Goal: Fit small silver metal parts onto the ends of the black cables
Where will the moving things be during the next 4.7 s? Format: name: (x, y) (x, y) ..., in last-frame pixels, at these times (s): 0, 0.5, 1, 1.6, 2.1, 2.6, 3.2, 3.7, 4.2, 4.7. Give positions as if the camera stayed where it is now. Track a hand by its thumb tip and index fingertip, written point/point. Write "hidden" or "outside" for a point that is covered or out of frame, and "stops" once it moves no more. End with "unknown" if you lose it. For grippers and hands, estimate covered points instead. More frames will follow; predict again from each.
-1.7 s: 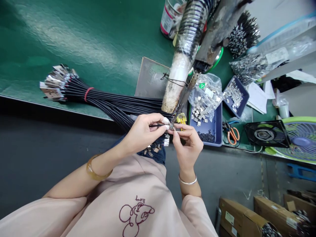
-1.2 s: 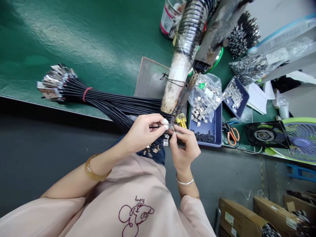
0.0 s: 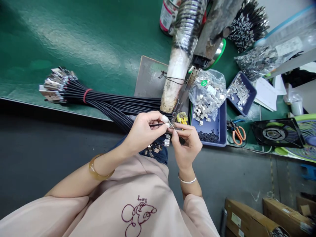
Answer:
black cable: (156, 124) (156, 125) (157, 124) (157, 123) (158, 123) (158, 125) (152, 133) (152, 134) (149, 135) (154, 130)
small silver metal connector: (172, 126) (173, 127) (174, 126) (174, 124) (175, 123) (174, 124) (169, 134) (167, 136) (169, 140) (169, 129)
left hand: (168, 126)/(169, 126) (168, 125)/(168, 125) (170, 125)/(170, 126) (170, 125)/(171, 126) (170, 124)/(170, 125) (169, 126)/(169, 126) (163, 135)/(164, 137) (161, 136)/(162, 139) (163, 142)/(163, 146) (165, 131)/(165, 135)
right hand: (174, 132)/(174, 133) (174, 131)/(173, 133) (174, 131)/(174, 131) (175, 130)/(174, 131) (175, 129)/(173, 130) (175, 132)/(173, 133) (181, 135)/(181, 136) (176, 141)/(178, 140) (197, 131)/(194, 133) (194, 125)/(194, 128)

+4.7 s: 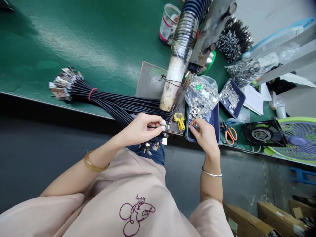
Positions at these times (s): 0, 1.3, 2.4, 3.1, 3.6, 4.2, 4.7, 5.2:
left hand: (163, 129)/(163, 132) (161, 130)/(158, 133) (166, 126)/(166, 130) (166, 123)/(167, 126) (165, 126)/(166, 130) (154, 118)/(157, 118) (157, 116)/(159, 119) (162, 128)/(159, 134)
right hand: (190, 125)/(190, 128) (169, 127)/(168, 135) (172, 128)/(173, 130) (171, 125)/(174, 127) (173, 128)/(175, 131) (184, 113)/(187, 116) (213, 136)/(218, 128) (196, 124)/(193, 126)

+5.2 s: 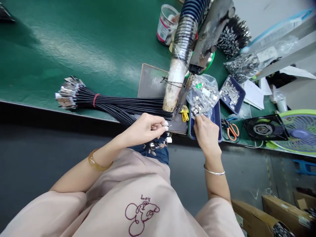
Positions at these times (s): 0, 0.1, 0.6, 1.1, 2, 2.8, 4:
small silver metal connector: hidden (195, 116) (185, 128) (178, 125) (174, 123) stops
left hand: (166, 129)/(163, 135) (165, 130)/(165, 132) (169, 127)/(168, 131) (170, 127)/(167, 131) (170, 125)/(167, 130) (167, 124)/(168, 129) (169, 126)/(168, 132)
right hand: (198, 122)/(195, 124) (199, 122)/(195, 123) (186, 131)/(188, 133) (180, 133)/(180, 131) (178, 130)/(178, 130) (174, 130)/(173, 131) (176, 128)/(178, 131)

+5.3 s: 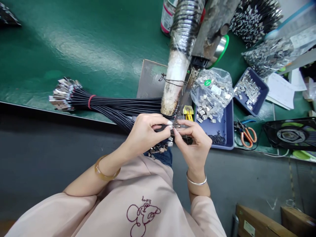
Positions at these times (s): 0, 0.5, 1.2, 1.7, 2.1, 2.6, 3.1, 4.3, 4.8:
black cable: (159, 128) (160, 128) (160, 128) (158, 128) (158, 128) (158, 136) (154, 135) (156, 135) (158, 131)
small silver metal connector: (175, 126) (175, 127) (175, 129) (174, 128) (174, 128) (175, 136) (173, 137) (170, 136) (175, 132)
left hand: (169, 127)/(172, 130) (169, 129)/(174, 131) (169, 131)/(171, 134) (169, 130)/(171, 132) (169, 129)/(170, 131) (166, 135)/(170, 138) (161, 137)/(162, 141) (164, 137)/(161, 141) (167, 132)/(164, 138)
right hand: (177, 132)/(177, 135) (177, 132)/(176, 135) (176, 135)/(176, 138) (176, 131)/(175, 134) (175, 132)/(174, 135) (179, 130)/(181, 133) (181, 142)/(177, 136) (176, 138)/(175, 139) (198, 124)/(197, 125)

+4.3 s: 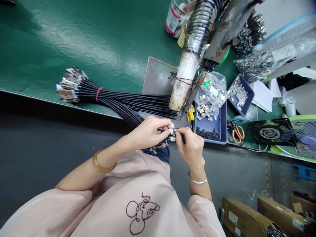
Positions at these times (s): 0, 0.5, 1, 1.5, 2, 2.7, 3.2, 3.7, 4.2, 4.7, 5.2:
small silver metal connector: (175, 130) (180, 127) (178, 126) (177, 128) (177, 127) (177, 127) (177, 127) (178, 131) (177, 133) (180, 125) (179, 123)
left hand: (170, 131)/(167, 135) (173, 127)/(170, 133) (171, 127)/(169, 130) (171, 128)/(169, 131) (170, 128)/(170, 131) (170, 128)/(169, 131) (170, 128)/(170, 131) (173, 128)/(169, 136) (173, 131)/(171, 136) (174, 125)/(173, 129) (174, 123)/(173, 129)
right hand: (181, 132)/(179, 134) (197, 121)/(197, 122) (181, 127)/(182, 127) (181, 128)/(181, 128) (180, 128)/(181, 128) (181, 127)/(182, 128) (179, 127)/(180, 128) (180, 136)/(181, 130) (197, 131)/(195, 126) (182, 129)/(183, 131) (183, 125)/(183, 127)

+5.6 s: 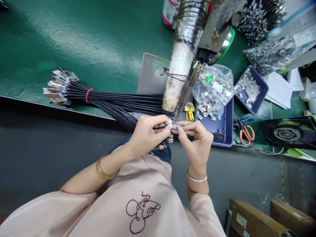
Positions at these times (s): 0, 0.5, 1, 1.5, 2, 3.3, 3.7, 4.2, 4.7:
black cable: (159, 128) (153, 143) hidden hidden hidden hidden hidden hidden hidden
black cable: hidden hidden hidden hidden (162, 133) (155, 127) (158, 127) (158, 124) (158, 123)
small silver metal connector: (174, 126) (168, 142) hidden hidden hidden hidden hidden hidden hidden
small silver metal connector: hidden hidden hidden hidden (202, 121) (175, 132) (174, 129) (174, 123) (175, 124)
left hand: (169, 126)/(169, 132) (162, 145)/(164, 148) (162, 116)/(163, 116) (161, 124)/(168, 125) (167, 132)/(166, 135) (168, 129)/(167, 134) (166, 130)/(168, 134) (171, 124)/(170, 130) (171, 122)/(169, 130)

